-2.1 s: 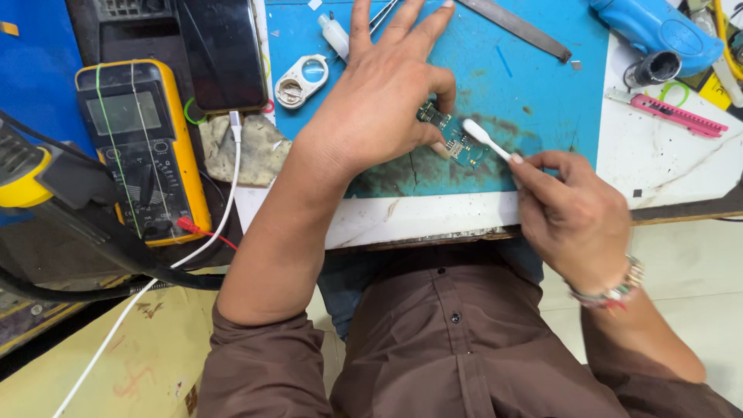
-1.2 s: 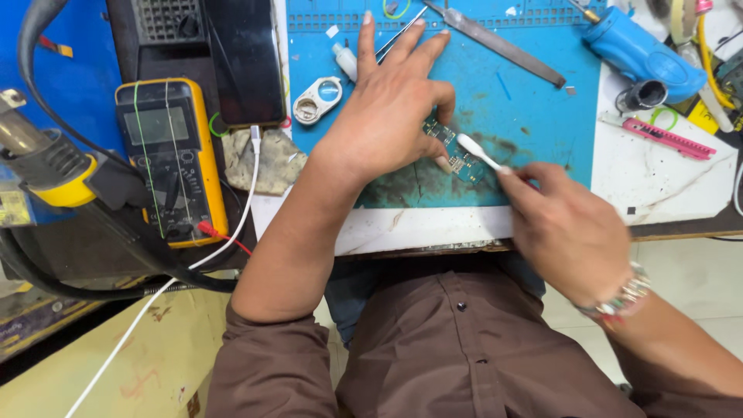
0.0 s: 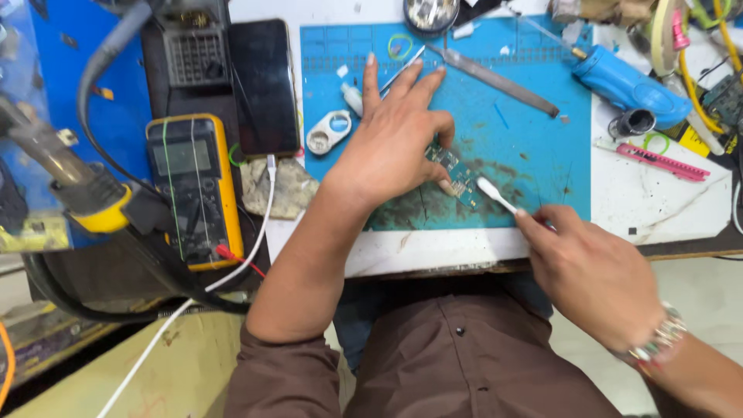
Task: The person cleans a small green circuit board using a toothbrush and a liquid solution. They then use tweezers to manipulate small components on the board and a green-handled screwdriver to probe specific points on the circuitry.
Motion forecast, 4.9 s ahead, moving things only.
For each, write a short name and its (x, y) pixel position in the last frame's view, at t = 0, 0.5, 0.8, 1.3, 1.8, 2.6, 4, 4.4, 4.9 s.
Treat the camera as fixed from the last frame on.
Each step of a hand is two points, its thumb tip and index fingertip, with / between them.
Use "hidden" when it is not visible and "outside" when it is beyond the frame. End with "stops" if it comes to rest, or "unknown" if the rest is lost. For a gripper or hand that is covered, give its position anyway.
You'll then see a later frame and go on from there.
white and red toothbrush: (522, 216) (507, 200) (505, 197) (521, 210) (569, 142) (514, 141) (504, 159) (501, 159) (510, 143)
left hand: (440, 185)/(439, 151) (444, 184)/(442, 148) (447, 188)/(444, 148) (445, 185)/(441, 146) (446, 182)/(448, 129) (457, 209)/(441, 120) (457, 202)/(448, 127) (455, 199)/(451, 125) (454, 196)/(452, 122)
right hand: (534, 248)/(516, 216) (523, 235)/(507, 201) (524, 228)/(506, 200) (539, 245)/(520, 215) (573, 152)/(575, 139) (509, 149)/(519, 131) (497, 170)/(523, 148) (493, 167)/(521, 146) (496, 148)/(529, 128)

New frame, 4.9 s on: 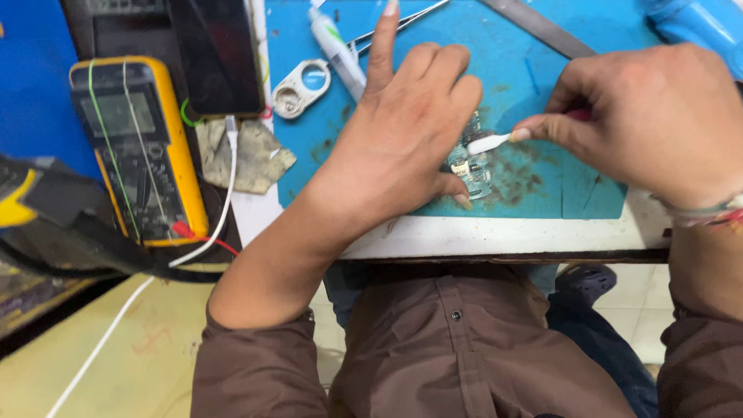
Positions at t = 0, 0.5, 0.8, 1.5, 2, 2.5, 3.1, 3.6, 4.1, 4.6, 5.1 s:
small green circuit board: (470, 158) (471, 158) (468, 158) (467, 156) (469, 155) (471, 158) (469, 159) (472, 143) (462, 157) (458, 159) (455, 160)
white and red toothbrush: (536, 131) (540, 127) (545, 134) (512, 155) (515, 151) (519, 146) (525, 153) (583, 94) (570, 118) (548, 141) (546, 144)
left hand: (456, 193)/(463, 102) (460, 197)/(458, 106) (460, 197)/(458, 106) (455, 194)/(458, 109) (457, 194)/(460, 104) (457, 192)/(462, 104) (455, 196)/(458, 106) (468, 182)/(446, 87) (452, 175)/(451, 130) (450, 170)/(431, 135) (451, 174)/(431, 121)
right hand: (517, 136)/(564, 112) (521, 138)/(567, 106) (530, 141)/(577, 111) (499, 160)/(544, 140) (504, 163)/(550, 136) (507, 155)/(558, 130) (514, 159)/(562, 131) (569, 99)/(602, 84) (552, 127)/(587, 99) (539, 154)/(580, 124) (534, 155)/(579, 129)

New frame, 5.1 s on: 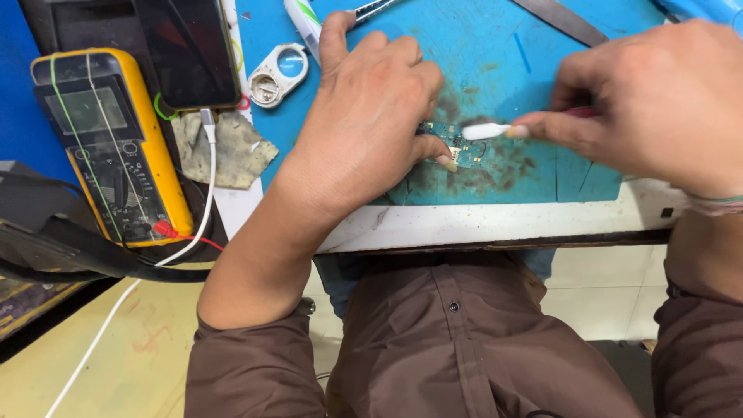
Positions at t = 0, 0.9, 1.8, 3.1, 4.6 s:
small green circuit board: (448, 144) (453, 144) (450, 147) (453, 140) (445, 120)
white and red toothbrush: (543, 124) (543, 127) (533, 134) (621, 37) (641, 44)
left hand: (444, 159)/(422, 103) (445, 154)/(425, 106) (445, 162)/(424, 113) (431, 132)/(449, 123) (437, 134)/(422, 87)
right hand: (531, 137)/(577, 107) (522, 135)/(578, 114) (515, 141)/(566, 114) (557, 83)/(573, 68) (512, 172)/(486, 145)

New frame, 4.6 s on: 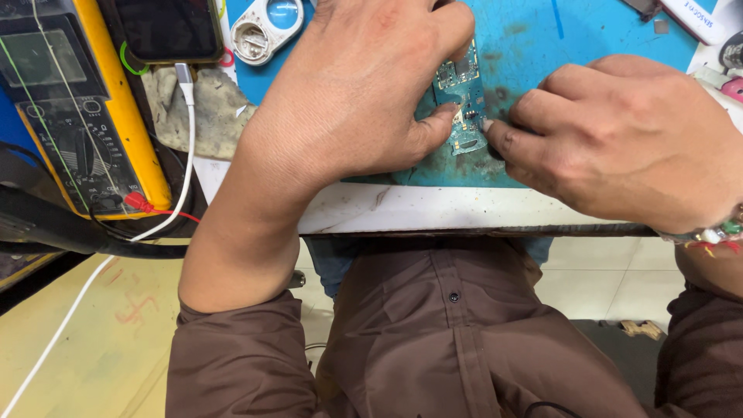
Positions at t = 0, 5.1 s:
white and red toothbrush: (687, 14) (554, 123)
right hand: (526, 154)/(500, 124) (534, 138)/(508, 123)

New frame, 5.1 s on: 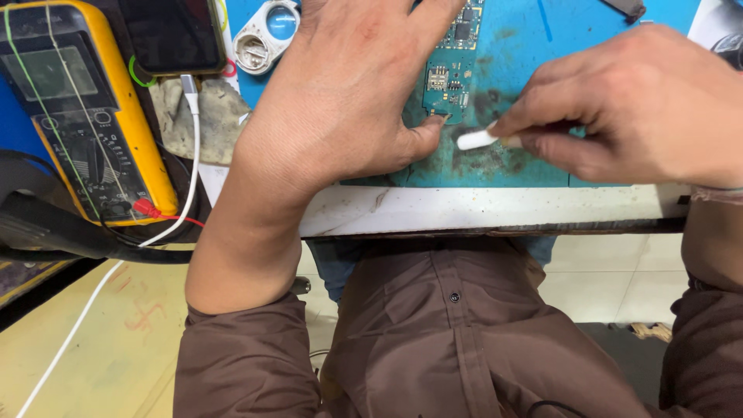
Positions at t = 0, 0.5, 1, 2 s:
white and red toothbrush: (550, 124) (555, 83) (541, 64) outside
right hand: (531, 139)/(505, 125) (520, 89)/(511, 72) (535, 77)/(519, 65) outside

